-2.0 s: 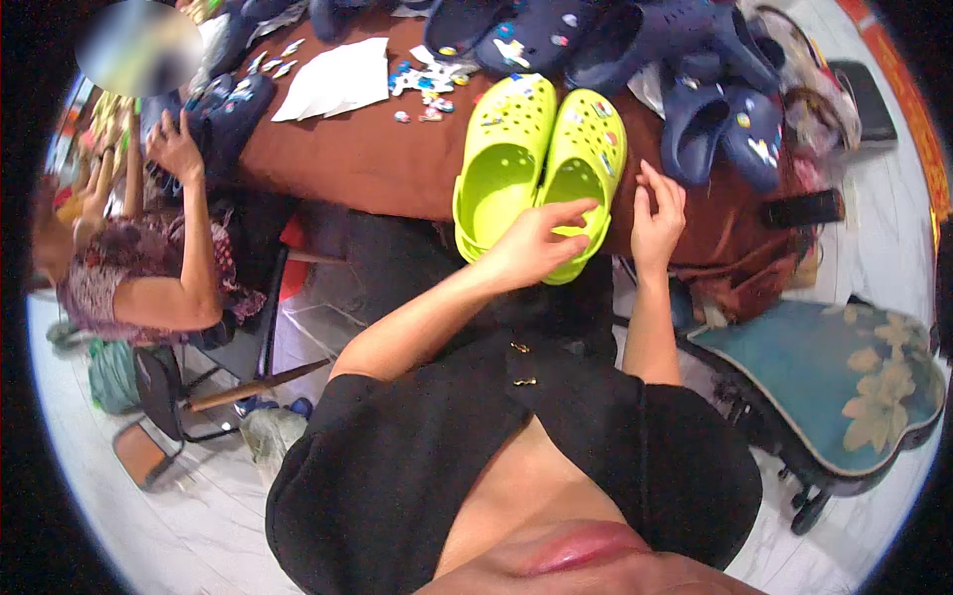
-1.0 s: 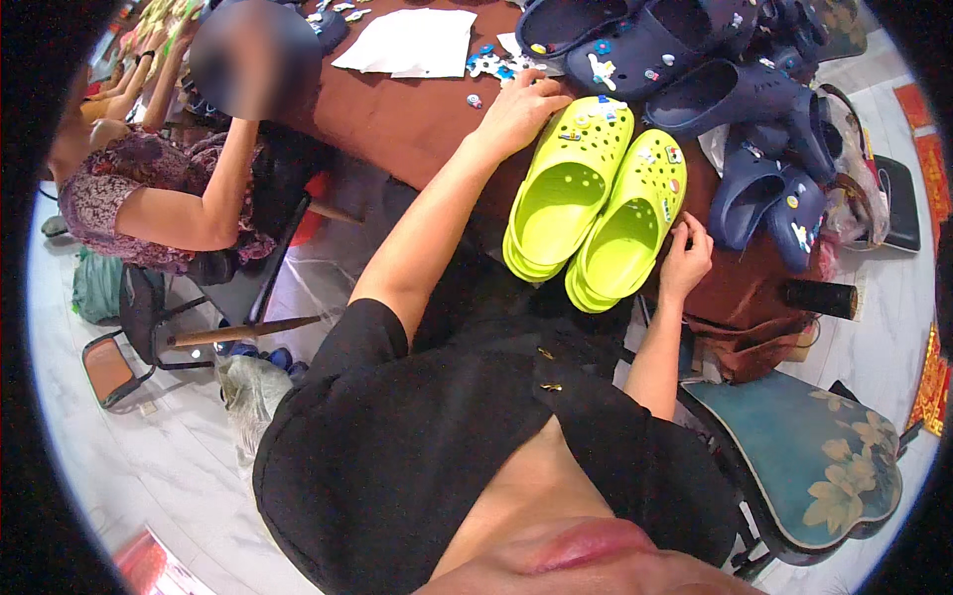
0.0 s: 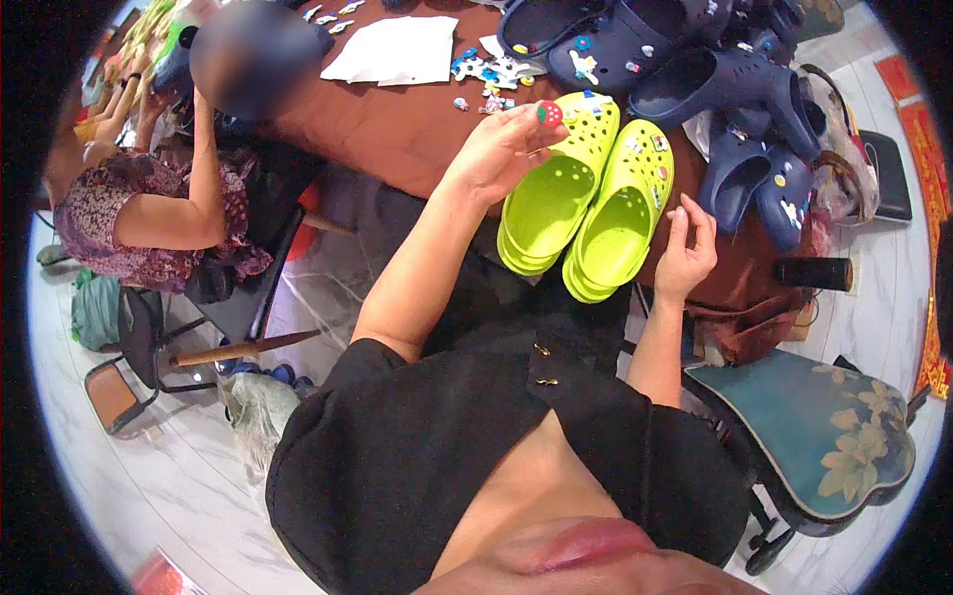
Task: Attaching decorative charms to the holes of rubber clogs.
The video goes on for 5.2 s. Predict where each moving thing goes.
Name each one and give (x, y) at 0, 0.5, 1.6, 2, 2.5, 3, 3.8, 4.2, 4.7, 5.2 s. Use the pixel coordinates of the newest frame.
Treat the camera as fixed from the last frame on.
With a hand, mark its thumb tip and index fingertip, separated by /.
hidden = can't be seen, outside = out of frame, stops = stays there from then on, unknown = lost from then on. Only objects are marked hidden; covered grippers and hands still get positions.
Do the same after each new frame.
lime green clog: (557, 186) (557, 186) (557, 186) (564, 168) stops
red strawberry charm: (549, 115) (606, 206) (628, 220) (639, 210) (653, 198) (665, 187) (632, 167) stops
left hand: (535, 111)/(551, 114) (601, 199)/(601, 217) (590, 197)/(595, 186) (592, 231)/(613, 204) (600, 220)/(621, 197) stops
right hand: (681, 212)/(684, 198) (597, 232)/(606, 216) (666, 233)/(666, 223) (611, 235)/(615, 231) (617, 239)/(616, 233) (667, 188)/(669, 180) (636, 166)/(640, 167) (632, 168)/(642, 172) (625, 175)/(636, 163) (629, 172)/(644, 165)

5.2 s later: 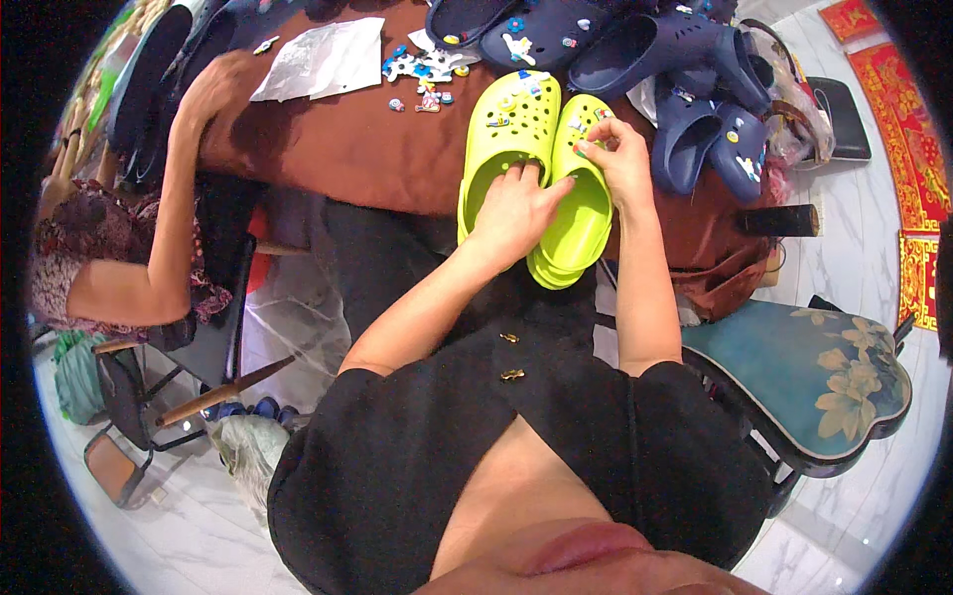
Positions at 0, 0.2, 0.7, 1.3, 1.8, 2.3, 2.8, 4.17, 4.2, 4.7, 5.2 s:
right hand: (577, 149)/(591, 140) (588, 147)/(589, 142) (597, 154)/(594, 142) (598, 148)/(604, 144) (602, 154)/(599, 144) (605, 159)/(599, 149) (600, 154)/(598, 142) (588, 149)/(582, 139) (590, 150)/(582, 140) (587, 173)/(581, 148) (571, 160)/(571, 147)

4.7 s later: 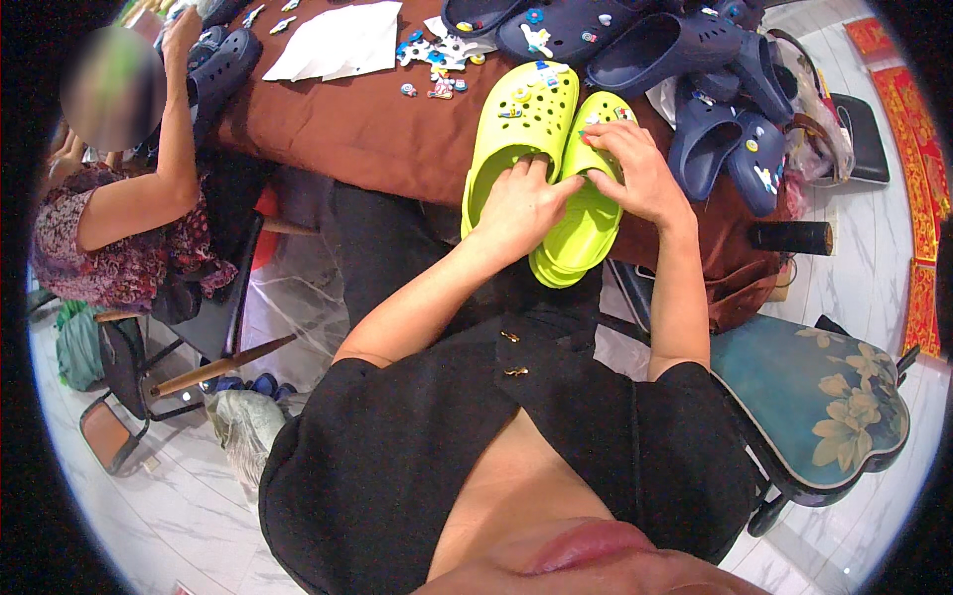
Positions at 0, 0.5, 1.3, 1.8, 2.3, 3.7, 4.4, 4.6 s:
right hand: (599, 171)/(594, 145) (583, 156)/(585, 143) (581, 156)/(585, 153) (586, 170)/(587, 136) (584, 145)/(590, 140) (578, 157)/(573, 138) (587, 160)/(584, 131) (589, 176)/(596, 135)

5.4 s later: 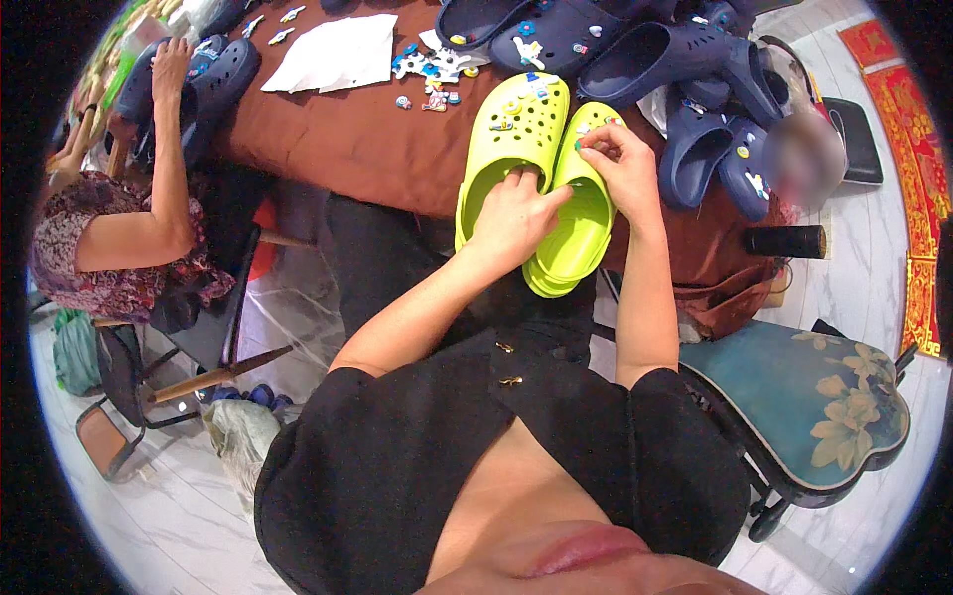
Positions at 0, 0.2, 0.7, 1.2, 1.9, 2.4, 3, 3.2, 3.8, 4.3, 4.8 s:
red strawberry charm: (579, 146) (583, 137) (547, 124) (544, 123) stops
left hand: (550, 214)/(569, 189) (550, 214)/(569, 189) (551, 215)/(569, 191) (555, 216)/(574, 190) (555, 212)/(570, 195) (555, 195)/(557, 177) (543, 140)/(544, 121) (545, 146)/(542, 124) (544, 147)/(542, 127) (548, 144)/(548, 130) (548, 198)/(537, 167)
right hand: (585, 155)/(586, 145) (586, 144)/(588, 129) (552, 123)/(553, 117) (545, 127)/(560, 119) (545, 128)/(561, 113) (545, 122)/(545, 112) (543, 119)/(544, 111) (547, 128)/(548, 117) (551, 146)/(551, 136) (565, 134)/(553, 118) (597, 219)/(630, 185)

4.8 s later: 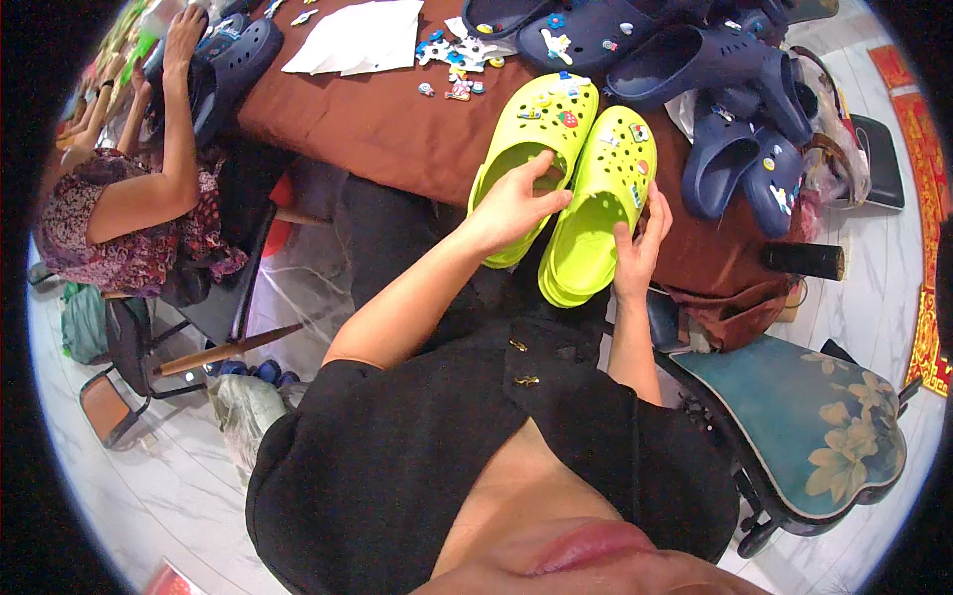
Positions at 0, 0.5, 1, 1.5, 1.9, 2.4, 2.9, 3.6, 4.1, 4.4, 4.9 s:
small blue charm: (478, 88) (478, 88) (478, 88) (478, 88) (478, 88) (464, 78) (461, 87) (583, 194) (591, 128) (567, 129) (565, 132)
left hand: (569, 196)/(560, 164) (452, 141)/(461, 122) (437, 93)/(435, 80) (429, 95)/(429, 80) (463, 94)/(460, 79) (461, 72)/(458, 65) (447, 88)/(458, 83) (547, 178)/(538, 157) (514, 155)/(520, 125) (503, 158)/(518, 130) (505, 157)/(519, 129)
right hand: (618, 220)/(653, 189) (658, 189)/(662, 173) (666, 182)/(663, 180) (663, 182)/(660, 181) (659, 181)/(658, 182) (661, 181)/(659, 181) (668, 176)/(661, 171) (581, 205)/(586, 188) (592, 142)/(599, 131) (571, 141)/(574, 129) (575, 142)/(578, 133)

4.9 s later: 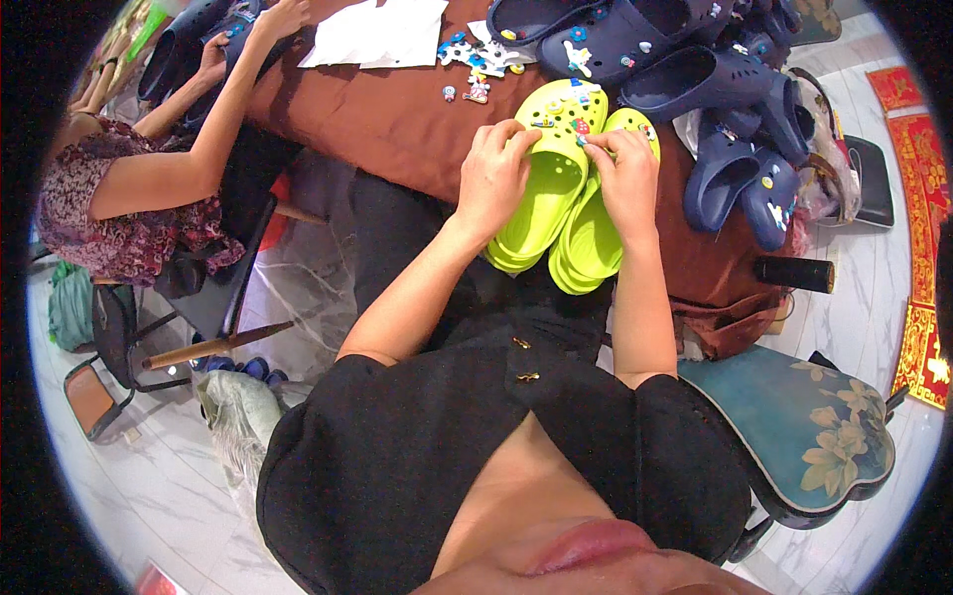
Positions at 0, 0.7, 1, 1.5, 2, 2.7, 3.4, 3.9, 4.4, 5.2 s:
left hand: (520, 162)/(537, 135) (519, 161)/(537, 135) (518, 159)/(536, 135) (518, 160)/(536, 135) (518, 159)/(536, 136) (519, 157)/(535, 135) (493, 104)/(493, 89) (502, 27)/(501, 18) (507, 24)/(498, 21) (613, 214)/(611, 214)
right hand: (590, 152)/(592, 144) (596, 157)/(587, 144) (596, 167)/(583, 146) (568, 176)/(583, 150) (576, 147)/(578, 142) (564, 163)/(580, 141) (670, 193)/(673, 188) (660, 193)/(660, 189) (659, 191)/(658, 188) (618, 235)/(638, 217)

